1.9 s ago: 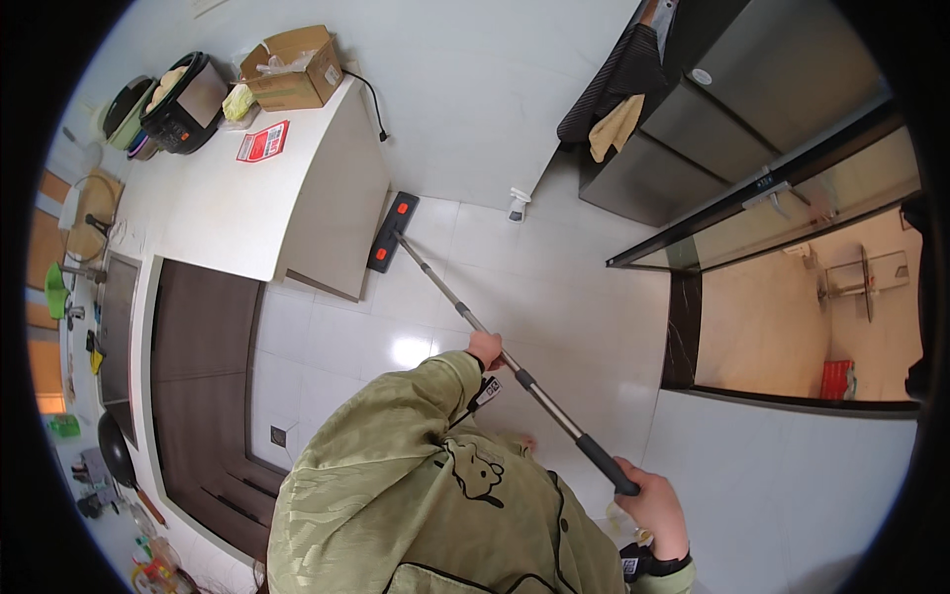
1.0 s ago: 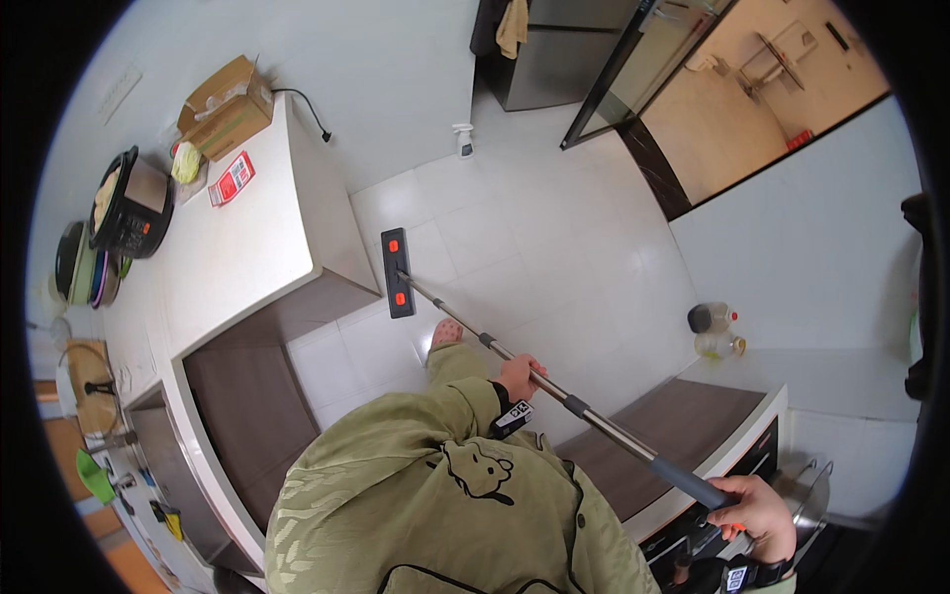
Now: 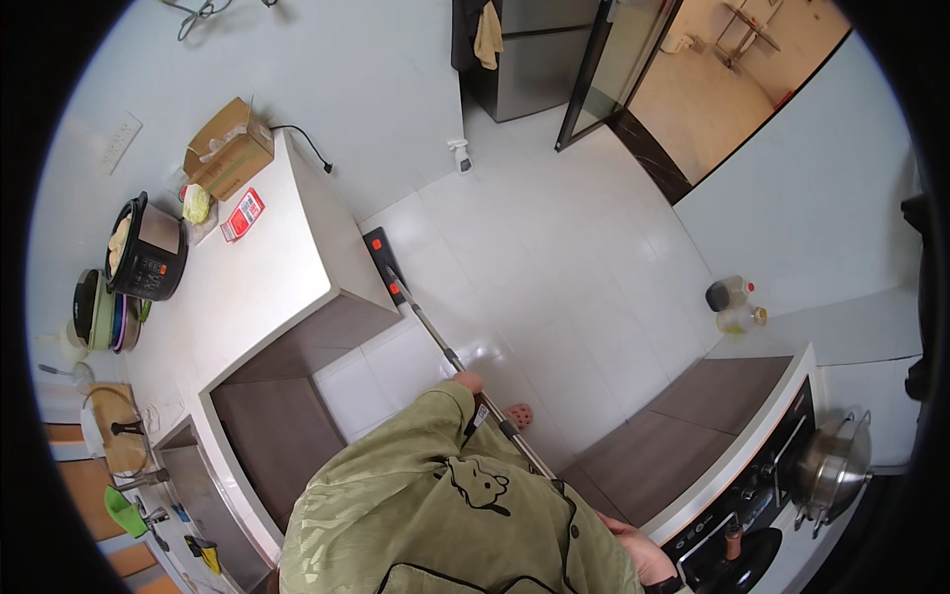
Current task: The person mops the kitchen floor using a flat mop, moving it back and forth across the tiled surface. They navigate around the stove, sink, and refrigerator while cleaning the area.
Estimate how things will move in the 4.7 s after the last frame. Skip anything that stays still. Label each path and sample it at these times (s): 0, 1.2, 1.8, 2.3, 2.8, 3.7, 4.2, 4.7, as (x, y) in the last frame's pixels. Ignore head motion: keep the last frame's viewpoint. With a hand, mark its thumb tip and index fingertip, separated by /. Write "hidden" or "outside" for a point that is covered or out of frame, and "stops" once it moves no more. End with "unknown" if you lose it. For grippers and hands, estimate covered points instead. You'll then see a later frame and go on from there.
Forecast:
flat mop with metal pole: (453, 358) (440, 401) (402, 360) (429, 397) (424, 370) (421, 385) (437, 406) (461, 433)
left hand: (477, 381)/(472, 383) (505, 480)/(503, 471) (466, 431)/(463, 419) (481, 441)/(482, 434) (479, 415)/(469, 399) (487, 466)/(487, 451) (472, 452)/(474, 444) (521, 523)/(523, 509)
right hand: (595, 542)/(589, 516) outside/(588, 570) (521, 546)/(520, 524) outside (527, 518)/(534, 489) (544, 575)/(554, 545) (531, 572)/(538, 542) outside

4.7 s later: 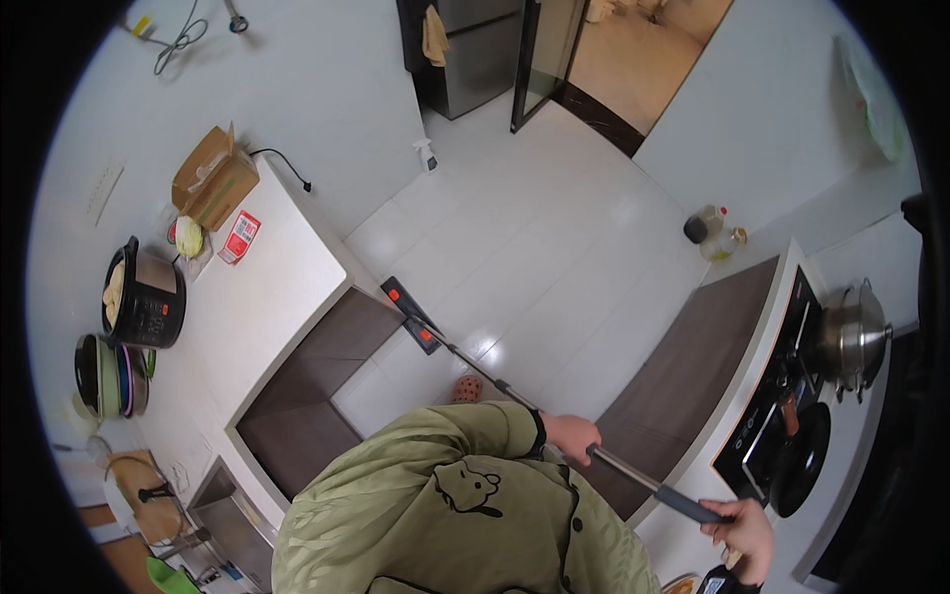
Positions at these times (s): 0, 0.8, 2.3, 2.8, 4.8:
flat mop with metal pole: (503, 386) (497, 379) (476, 349) (461, 332) (450, 350)
left hand: (585, 464)/(582, 450) (557, 456)/(560, 442) (531, 373)/(521, 351) (503, 344)/(506, 343) (489, 375)/(491, 376)
right hand: (701, 530)/(700, 505) (672, 534)/(670, 502) (692, 484)/(683, 457) (622, 438)/(613, 413) (588, 475)/(584, 441)

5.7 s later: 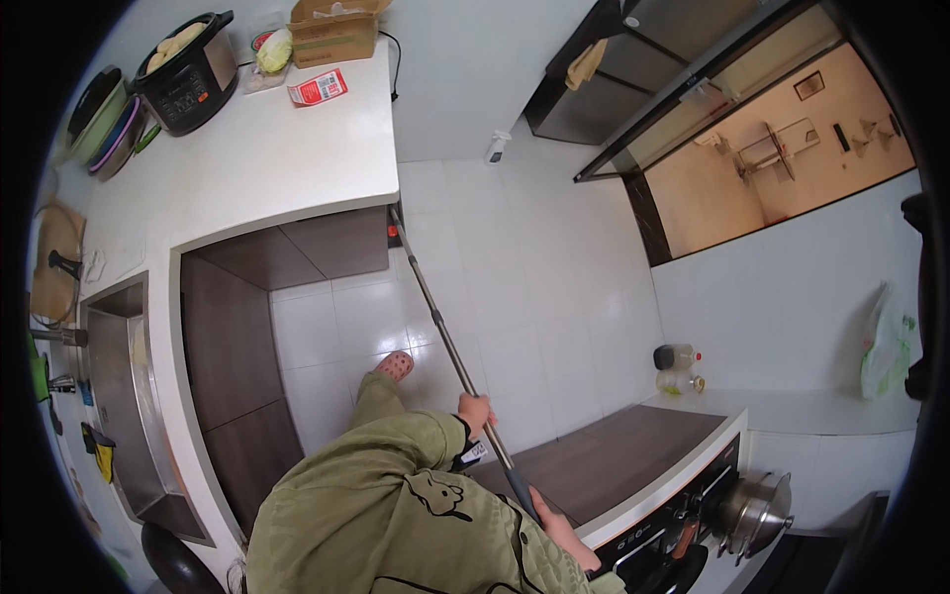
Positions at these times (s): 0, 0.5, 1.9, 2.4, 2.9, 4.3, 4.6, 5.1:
flat mop with metal pole: (454, 356) (446, 364) (465, 355) (467, 311) (494, 380) (503, 339) (530, 356) (506, 219)
left hand: (487, 400)/(487, 408) (478, 409)/(476, 412) (484, 419)/(480, 428) (473, 338)/(470, 347) (511, 453)/(493, 455) (499, 412)/(498, 410) (538, 432)/(535, 430) (522, 270)/(518, 272)
right hand: (527, 526)/(536, 487) (524, 532)/(526, 498) (557, 578)/(554, 537) (545, 499)/(542, 459) outside (606, 541)/(595, 537) (659, 532)/(648, 534) (643, 366)/(624, 373)

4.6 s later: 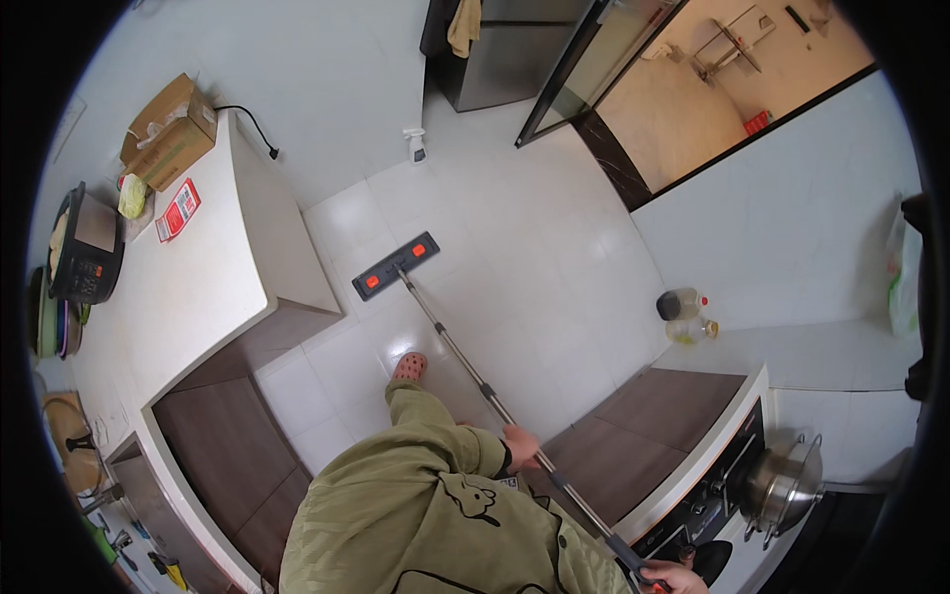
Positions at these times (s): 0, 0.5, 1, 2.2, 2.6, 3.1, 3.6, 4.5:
flat mop with metal pole: (488, 392) (410, 260) (457, 210) (496, 87) (520, 98) (530, 91) (506, 85) (548, 86)
black-framed glass door: (597, 62) (597, 62) (597, 62) (597, 62) (597, 62) (597, 62) (597, 62) outside
left hand: (525, 458)/(522, 456) (458, 297)/(455, 300) (497, 255)/(497, 261) (518, 92)/(522, 101) (558, 115)/(544, 117) (587, 102)/(578, 100) (530, 86)/(517, 106) (556, 46)/(534, 55)
right hand: (646, 570)/(637, 569) (592, 423)/(575, 426) (668, 287)/(658, 286) (625, 47)/(608, 46) (629, 60)/(615, 63) (649, 53)/(637, 55) (615, 53)/(600, 57) (651, 59)/(638, 60)

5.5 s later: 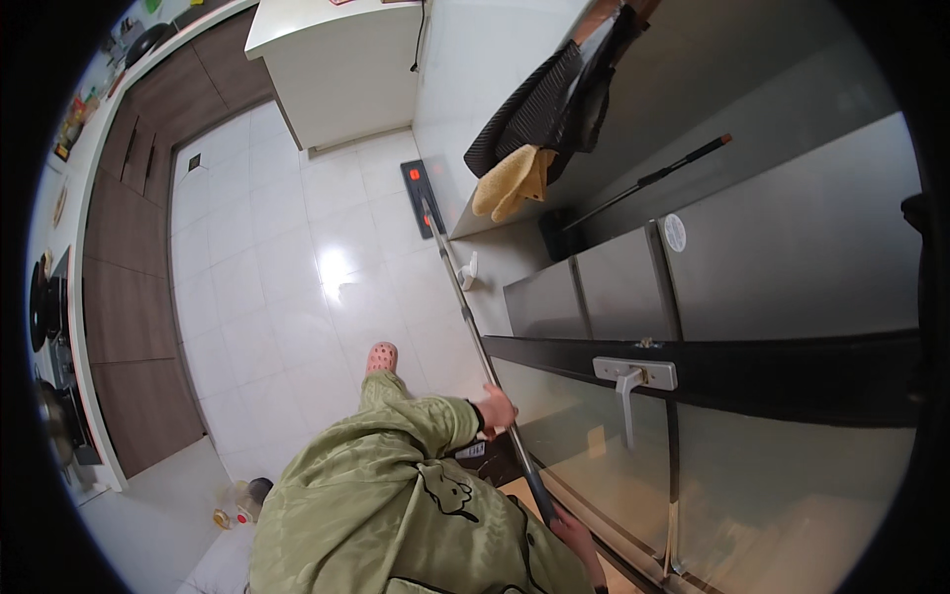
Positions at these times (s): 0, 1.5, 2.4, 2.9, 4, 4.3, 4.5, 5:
flat mop with metal pole: (468, 315) (493, 361) (481, 348) (459, 288) (471, 303) (461, 272) (463, 284) (477, 351)
left hand: (483, 433)/(507, 410) (538, 449)/(524, 472) (519, 424)/(507, 444) (493, 337)/(486, 346) (507, 349)/(501, 370) (493, 311)/(481, 319) (488, 342)/(486, 336) (510, 412)/(507, 411)
right hand: (549, 519)/(547, 502) (584, 558)/(574, 554) (564, 544)/(556, 540) (531, 456)/(524, 457) (565, 487)/(559, 474) (536, 419)/(529, 406) (545, 453)/(536, 437) (563, 555)/(566, 536)

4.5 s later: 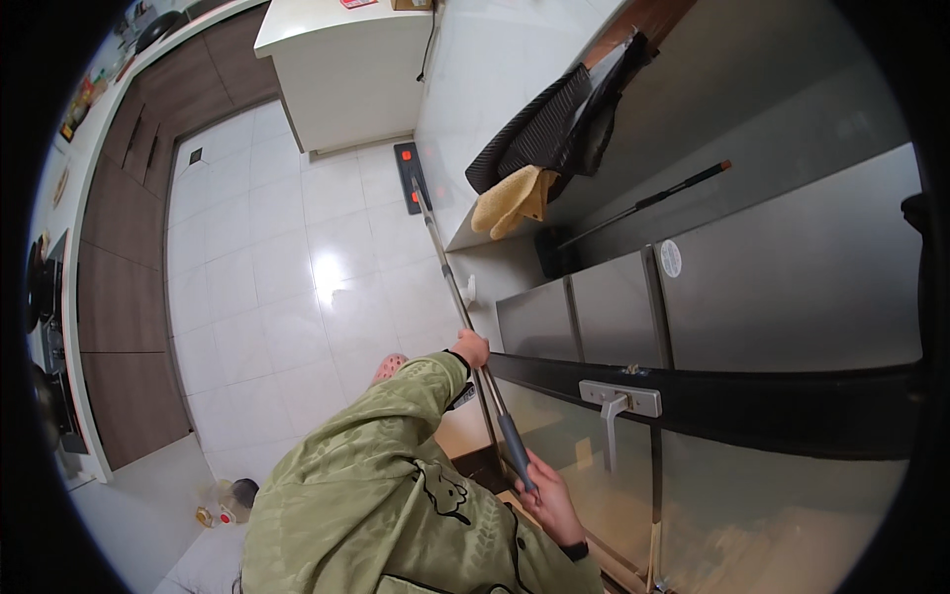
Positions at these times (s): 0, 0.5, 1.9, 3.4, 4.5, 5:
flat mop with metal pole: (457, 298) (468, 365) (455, 331) (409, 308) (384, 263) (413, 370)
left hand: (479, 356)/(477, 350) (498, 426)/(495, 425) (484, 365)/(469, 355) (453, 345)/(449, 349) (430, 287)/(415, 289) (447, 398)/(441, 393)
right hand: (532, 469)/(523, 453) (546, 569)/(549, 550) (537, 525)/(538, 497) (512, 502)/(507, 457) (497, 420)/(482, 372) (570, 574)/(566, 545)

